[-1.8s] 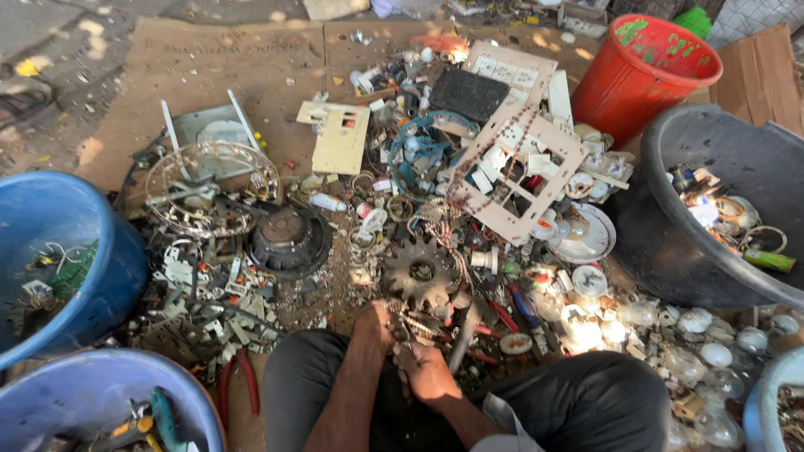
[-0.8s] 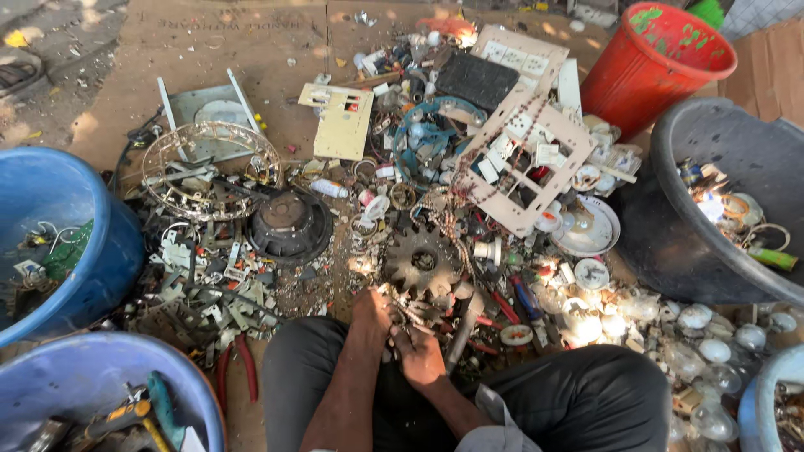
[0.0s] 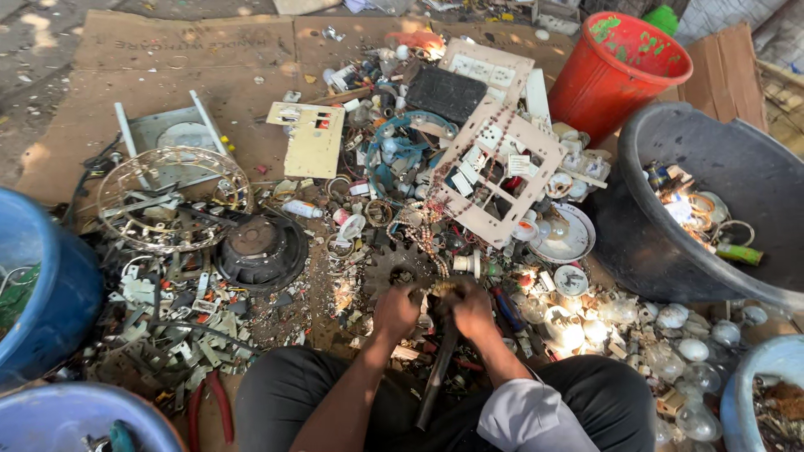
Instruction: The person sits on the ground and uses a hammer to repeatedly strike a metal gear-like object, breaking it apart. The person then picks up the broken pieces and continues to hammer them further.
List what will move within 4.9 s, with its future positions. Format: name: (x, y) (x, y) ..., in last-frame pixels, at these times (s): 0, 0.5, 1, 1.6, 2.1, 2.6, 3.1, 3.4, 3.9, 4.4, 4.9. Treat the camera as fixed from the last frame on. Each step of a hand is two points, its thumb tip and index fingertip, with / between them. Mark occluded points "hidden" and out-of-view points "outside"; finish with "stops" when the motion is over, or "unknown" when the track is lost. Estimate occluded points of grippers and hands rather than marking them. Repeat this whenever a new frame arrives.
metal hammer: (443, 352) (435, 355) (459, 323) (450, 299) (437, 299) (440, 306) (445, 287) (452, 290) (448, 287) (473, 317) (435, 373)
short pearl bead strands: (425, 299) (423, 296) (420, 299) hidden hidden hidden (410, 295) (402, 289) (407, 296) (414, 296) (415, 296)
left hand: (415, 299)/(420, 291) (417, 291)/(420, 282) (410, 299)/(412, 287) (407, 300)/(410, 291) (406, 302)/(406, 291) (408, 299)/(407, 286) (408, 300)/(402, 293) (409, 301)/(399, 293) (412, 302)/(398, 290) (412, 306)/(402, 295) (411, 298)/(406, 293)
right hand: (443, 295)/(447, 285) (446, 327)/(455, 316) (448, 336)/(455, 321) (450, 320)/(454, 293) (445, 325)/(453, 297) (452, 331)/(462, 324) (462, 321)/(459, 276) (465, 313)/(462, 282) (458, 315)/(462, 282) (468, 316)/(467, 311) (455, 327)/(459, 327)

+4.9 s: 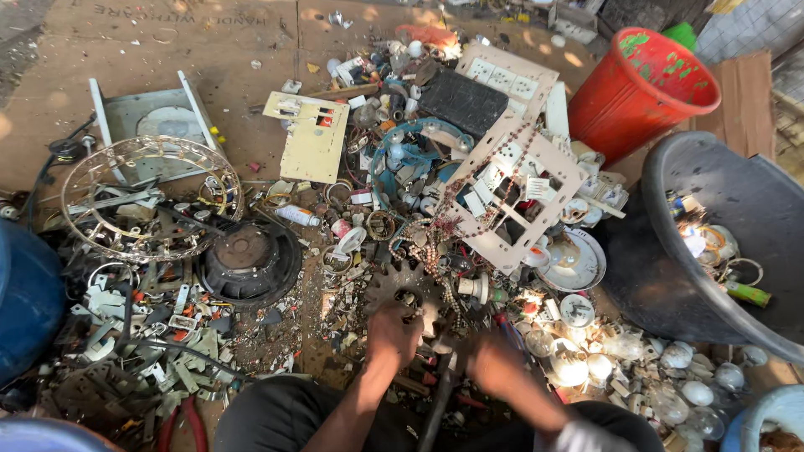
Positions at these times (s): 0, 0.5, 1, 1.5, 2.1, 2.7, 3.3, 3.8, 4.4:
short pearl bead strands: (423, 319) (427, 311) (429, 331) (401, 353) (425, 361) (428, 350) (440, 355) (444, 348) (452, 343)
left hand: (419, 321)/(413, 314) (430, 319)/(427, 318) (434, 312)/(437, 312) (354, 316)/(357, 313) (417, 339)/(421, 336) (416, 330)/(420, 331) (442, 341)/(445, 342) (443, 346)/(444, 356) (447, 352)/(442, 360)
right hand: (462, 349)/(465, 348) (496, 220)/(501, 213) (584, 300)/(555, 295) (443, 370)/(441, 380) (442, 355)/(430, 351) (430, 358)/(430, 351) (448, 341)/(443, 340) (458, 337)/(458, 339) (465, 332)/(468, 328)

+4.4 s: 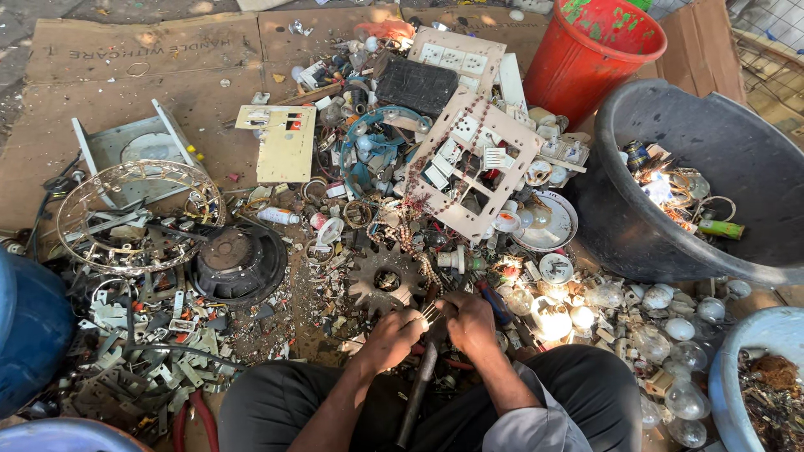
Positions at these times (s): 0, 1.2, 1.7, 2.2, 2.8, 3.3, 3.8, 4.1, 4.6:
metal hammer: (426, 372) (439, 354) (457, 300) (460, 290) (451, 296) (442, 311) (442, 361) (429, 371) (429, 371)
short pearl bead strands: (427, 314) (423, 282) (420, 284) (421, 284) (413, 288) (408, 294) (415, 295) (419, 308) (367, 319)
left hand: (421, 322)/(420, 331) (405, 296)/(404, 285) (407, 295)/(406, 287) (403, 315)/(409, 286) (401, 299)/(408, 286) (400, 299)/(404, 291) (406, 287)/(408, 278) (419, 302)/(422, 302) (365, 292)/(371, 290)
right hand: (438, 303)/(442, 299) (431, 345)/(433, 344) (447, 317)/(452, 282) (456, 318)/(463, 283) (443, 325)/(452, 296) (435, 332)/(439, 314) (436, 364)/(442, 358) (425, 332)/(426, 321) (495, 331)/(488, 323)

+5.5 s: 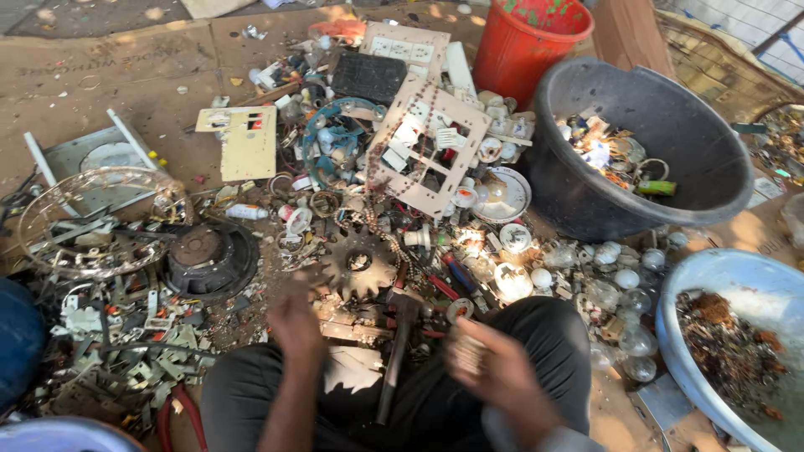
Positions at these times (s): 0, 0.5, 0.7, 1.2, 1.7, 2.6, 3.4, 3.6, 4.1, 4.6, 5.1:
multi-strand pearl necklace with gold clasp: (366, 216) (366, 216) (366, 216) (372, 196) (391, 235) (411, 243) (370, 281) (366, 282) (373, 279) (375, 312) (367, 318)
left hand: (302, 282)/(316, 277) (321, 292)/(317, 286) (318, 292)/(319, 285) (321, 281)/(316, 274) (331, 287)/(329, 280) (418, 216)/(414, 210) (325, 289)/(339, 280) (338, 290)/(331, 267) (336, 297)/(326, 266) (358, 298)/(346, 283) (353, 314)/(349, 276)
right hand: (469, 322)/(463, 338) (545, 394)/(565, 395) (395, 266)/(402, 267) (411, 194)/(409, 198) (430, 277)/(434, 272) (420, 319)/(421, 317) (392, 280)/(386, 286) (397, 279)/(394, 278) (408, 262)/(399, 253) (395, 323)/(396, 311) (380, 311)/(380, 309)

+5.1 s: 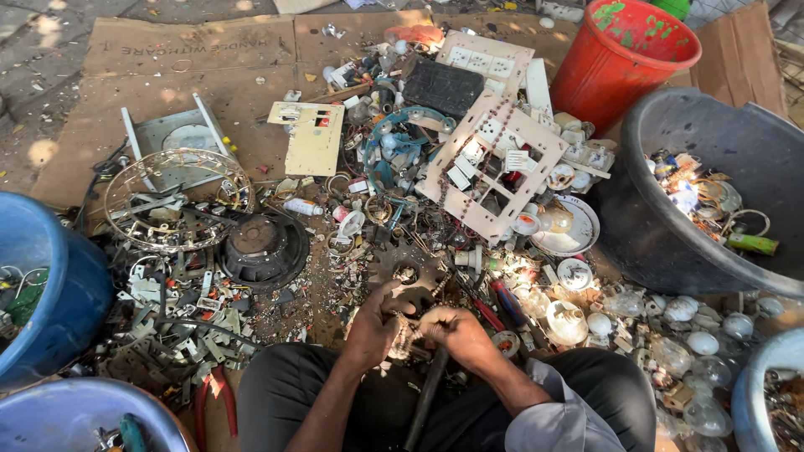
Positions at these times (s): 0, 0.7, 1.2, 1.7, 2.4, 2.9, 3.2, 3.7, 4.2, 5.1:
metal hammer: (432, 379) (432, 379) (432, 379) (432, 379) (432, 371) (450, 372) (471, 308) (457, 280) (447, 288) (452, 291)
multi-strand pearl necklace with gold clasp: (410, 331) (424, 319) (398, 322) (434, 329) (440, 284) (438, 282) (436, 286) (434, 288) (430, 293) (430, 302)
left hand: (395, 324)/(396, 285) (404, 294)/(399, 282) (379, 292)/(376, 280) (422, 306)/(427, 301) (416, 288)/(410, 297) (408, 282)/(411, 273) (410, 294)/(413, 280) (412, 293)/(417, 279) (416, 293)/(418, 282) (416, 286)/(414, 286)
right hand: (423, 326)/(423, 324) (453, 296)/(450, 309) (478, 320)/(488, 303) (443, 324)/(439, 314) (425, 348)/(452, 327) (444, 366)/(441, 372) (459, 334)/(477, 306) (454, 302)/(469, 275) (451, 309)/(460, 290) (459, 320)/(463, 300)

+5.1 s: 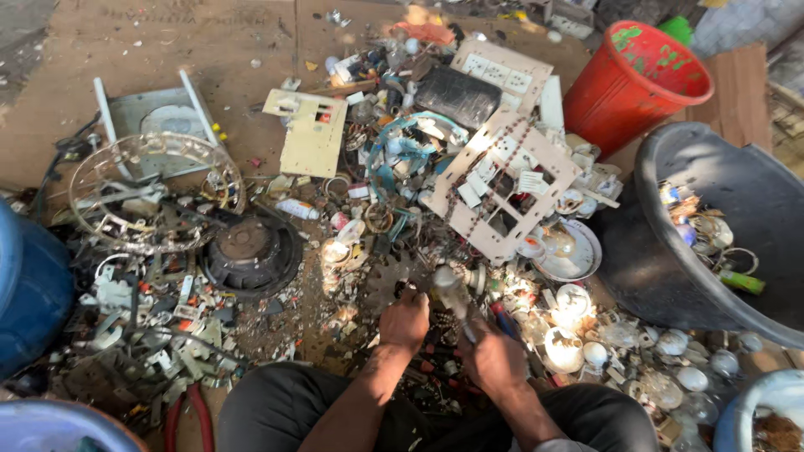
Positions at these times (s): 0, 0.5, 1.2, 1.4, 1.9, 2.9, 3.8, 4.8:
metal hammer: (461, 313) (480, 316) (497, 333) (492, 333) (456, 313) (467, 301) (458, 304) (459, 315)
multi-strand pearl necklace with gold clasp: (435, 320) (446, 314) (462, 316) (452, 305) (428, 306) (426, 307) (424, 302) (425, 311)
left hand: (421, 303)/(418, 301) (428, 295)/(428, 288) (447, 296)/(443, 282) (422, 295)/(428, 291) (412, 304)/(419, 306) (424, 300)/(417, 307) (414, 313)/(414, 312) (416, 313)/(412, 296)
right hand: (466, 344)/(470, 322) (479, 344)/(487, 313) (485, 336)/(487, 330) (475, 332)/(477, 318) (456, 339)/(463, 302) (474, 331)/(476, 314) (464, 329)/(461, 299) (464, 344)/(466, 314)

